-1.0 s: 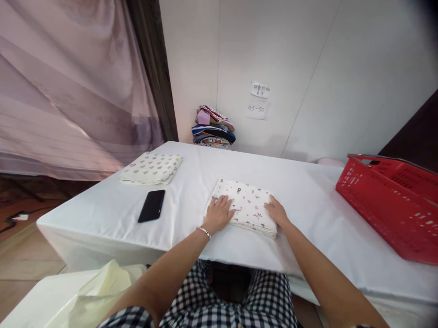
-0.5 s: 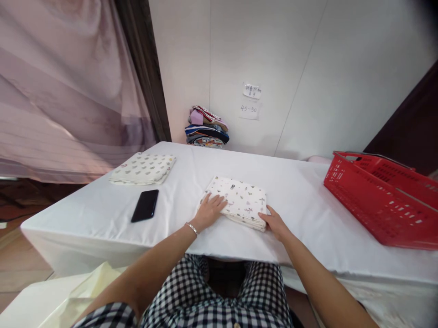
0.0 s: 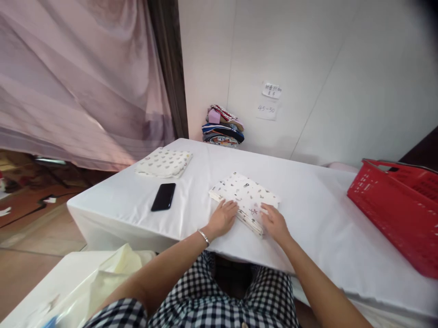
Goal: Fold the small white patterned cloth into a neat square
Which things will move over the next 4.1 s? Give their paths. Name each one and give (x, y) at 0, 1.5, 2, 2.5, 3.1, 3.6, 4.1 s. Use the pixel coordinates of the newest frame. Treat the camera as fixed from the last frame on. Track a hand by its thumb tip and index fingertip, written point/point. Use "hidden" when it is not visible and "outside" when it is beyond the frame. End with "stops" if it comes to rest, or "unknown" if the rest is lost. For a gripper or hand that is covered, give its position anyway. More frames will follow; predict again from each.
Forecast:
left hand: (232, 216)/(239, 208) (221, 195)/(224, 191) (228, 203)/(231, 204) (224, 204)/(228, 206) (229, 209)/(234, 207) (232, 214)/(234, 212) (225, 209)/(223, 210)
right hand: (262, 214)/(259, 206) (253, 230)/(247, 220) (256, 227)/(251, 220) (254, 227)/(250, 221) (256, 228)/(250, 221) (258, 228)/(257, 225) (256, 225)/(251, 221)

